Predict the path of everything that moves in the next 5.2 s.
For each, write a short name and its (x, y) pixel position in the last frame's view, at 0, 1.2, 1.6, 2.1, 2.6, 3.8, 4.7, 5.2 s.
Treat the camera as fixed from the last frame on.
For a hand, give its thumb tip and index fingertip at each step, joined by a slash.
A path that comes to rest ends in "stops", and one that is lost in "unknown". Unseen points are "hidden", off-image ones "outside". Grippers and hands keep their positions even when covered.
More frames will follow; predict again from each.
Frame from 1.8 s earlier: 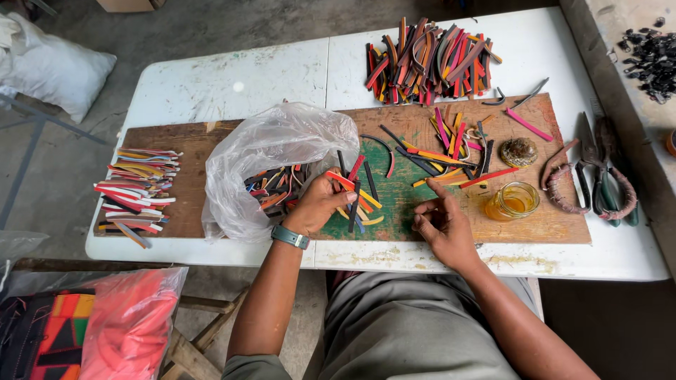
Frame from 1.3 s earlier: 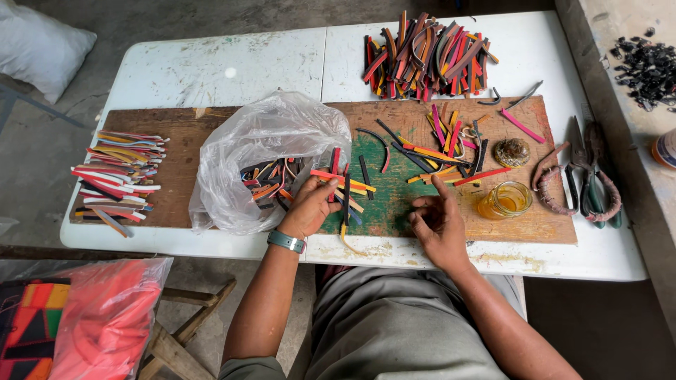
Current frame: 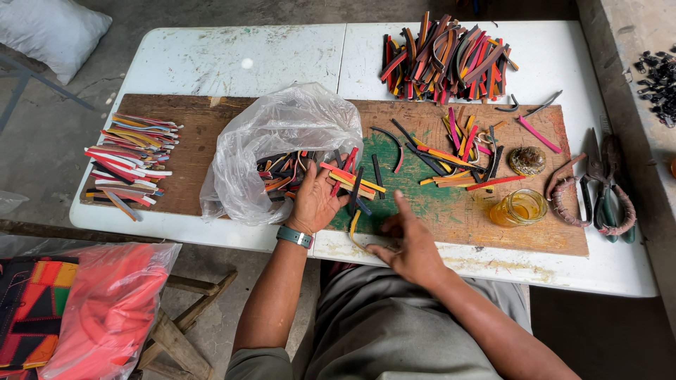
clear plastic bag of strips: (279, 154) (281, 150) (255, 135) (251, 140) (219, 117) stops
handful of colored strips: (352, 185) (330, 167) (255, 130) hidden hidden hidden hidden hidden
short black strip: (404, 132) (404, 132) (404, 132) (404, 132) (404, 132) (444, 109) (386, 105) (392, 120)
long yellow and black strip: (427, 159) (427, 159) (427, 159) (427, 159) (427, 159) (458, 148) (438, 140) (426, 140)
left hand: (310, 162)/(346, 157) (335, 168)/(333, 157) (260, 141)/(241, 133) (352, 182)/(344, 156) (310, 157)/(300, 141) (449, 133)/(447, 130) (398, 119)/(397, 117) (403, 129)/(402, 127)
right hand: (373, 250)/(402, 191) (360, 176)/(378, 128) (436, 218)/(448, 181) (438, 235)/(449, 201) (504, 258)/(515, 222) (540, 236)/(542, 201) (494, 168)/(510, 113) (452, 168)/(464, 130)

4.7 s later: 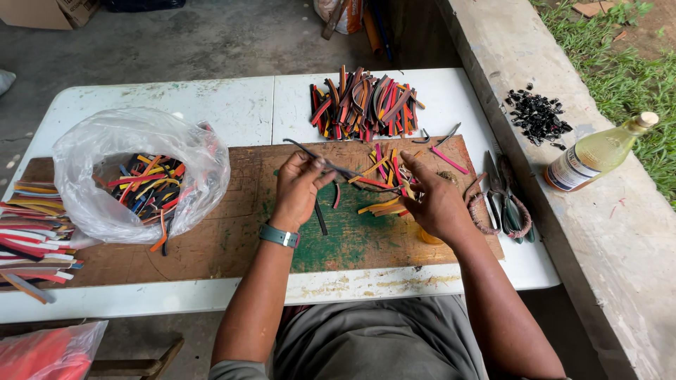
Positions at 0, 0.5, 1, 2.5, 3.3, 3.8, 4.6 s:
short black strip: (308, 152) (316, 165) (332, 167) (341, 173) stops
curved red and black strip: (337, 190) (337, 190) (337, 190) (337, 190) (337, 190) (335, 188) (298, 164)
long yellow and black strip: (357, 178) (348, 179) (353, 181) hidden (393, 229) stops
left hand: (321, 163)/(320, 161) (327, 172)/(326, 170) (345, 187)/(346, 184) (399, 183)/(391, 168) (364, 199)/(364, 192) (324, 186)/(340, 183) (316, 183)/(323, 166)
right hand: (406, 198)/(409, 152) (372, 202)/(375, 169) (426, 195)/(443, 160) (441, 254)/(437, 224) (444, 261)/(442, 230) (457, 262)/(451, 229) (479, 241)/(488, 211)

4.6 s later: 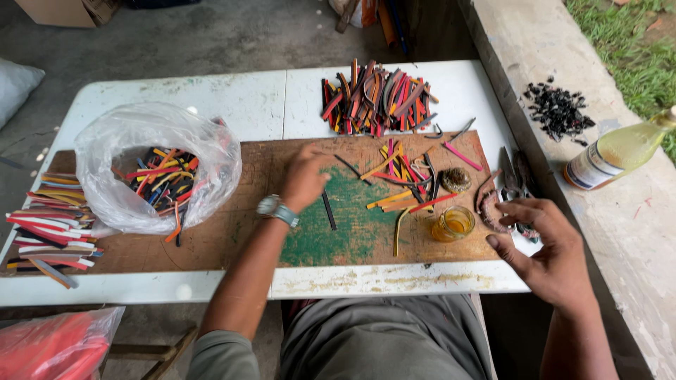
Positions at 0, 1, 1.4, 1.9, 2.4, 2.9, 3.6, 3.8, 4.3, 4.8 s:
short black strip: (349, 167) (372, 153) (398, 198) (374, 235) (371, 228) (366, 219) stops
curved red and black strip: (308, 158) (294, 163) stops
left hand: (326, 178)/(334, 160) (361, 177)/(359, 165) (388, 211)/(396, 196) (378, 225)/(374, 216) (375, 217)/(364, 208) (371, 213)/(356, 210) stops
right hand: (491, 238)/(501, 208) (466, 239)/(474, 207) (416, 222)/(430, 186) (391, 239)/(409, 197) (382, 234)/(386, 193) (381, 234)/(374, 196) stops

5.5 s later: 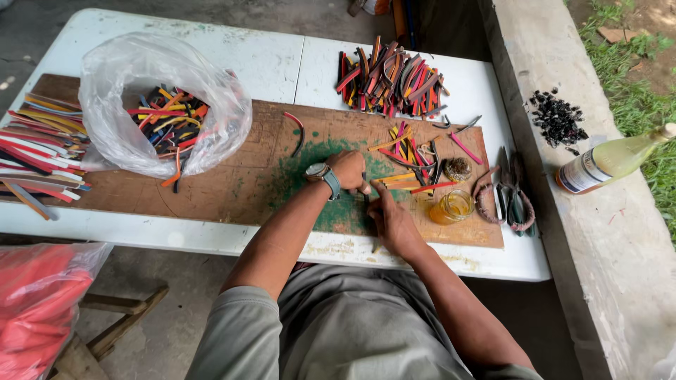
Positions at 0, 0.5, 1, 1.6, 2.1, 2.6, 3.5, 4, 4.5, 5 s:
right hand: (374, 216)/(375, 181) (374, 210)/(382, 175) (369, 217)/(369, 191) (371, 211)/(373, 189) (373, 224)/(369, 203) (372, 227)/(368, 204) (382, 219)/(380, 193) (369, 229)/(373, 192) (375, 226)/(372, 196) (373, 215)/(374, 192)

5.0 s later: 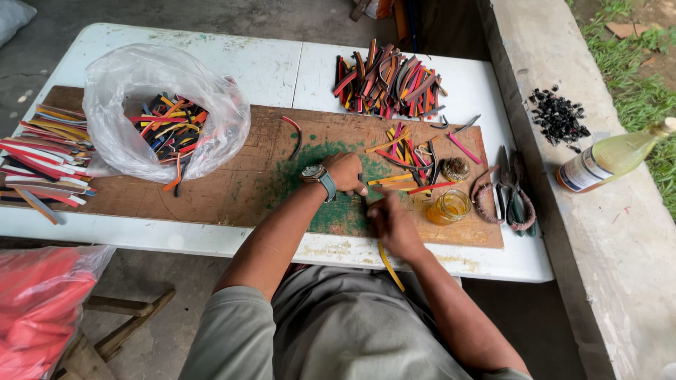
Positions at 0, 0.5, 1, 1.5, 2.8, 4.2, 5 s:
short black strip: (363, 198) (364, 198) (364, 199) (364, 198) (365, 187) (386, 216) (368, 220)
left hand: (366, 191)/(353, 181) (366, 189)/(351, 184) (366, 190)/(350, 184) (365, 193)/(351, 183) (358, 181)/(348, 179) (380, 213)/(391, 185) (361, 219)/(369, 198)
right hand: (376, 211)/(377, 188) (376, 213)/(376, 190) (381, 221)/(381, 190) (374, 224)/(374, 209) (374, 194)/(398, 158) (420, 237)/(416, 186) (459, 233)/(461, 200)

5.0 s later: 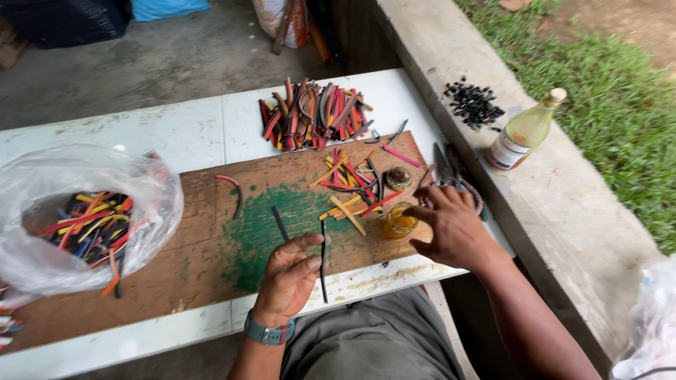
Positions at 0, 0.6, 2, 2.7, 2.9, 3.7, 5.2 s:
short black strip: (323, 261) (333, 265) (335, 265) (328, 257) (335, 252) (325, 240) (280, 225)
left hand: (315, 262)/(318, 238) (327, 285)/(327, 242) (329, 283)/(334, 238) (324, 273)/(326, 241) (329, 274)/(332, 241) (323, 275)/(323, 228) (252, 227)/(241, 214)
right hand: (414, 246)/(406, 213) (421, 246)/(404, 216) (367, 292)/(346, 243) (367, 316)/(347, 281) (363, 312)/(346, 261) (353, 324)/(335, 293) (408, 244)/(414, 214)

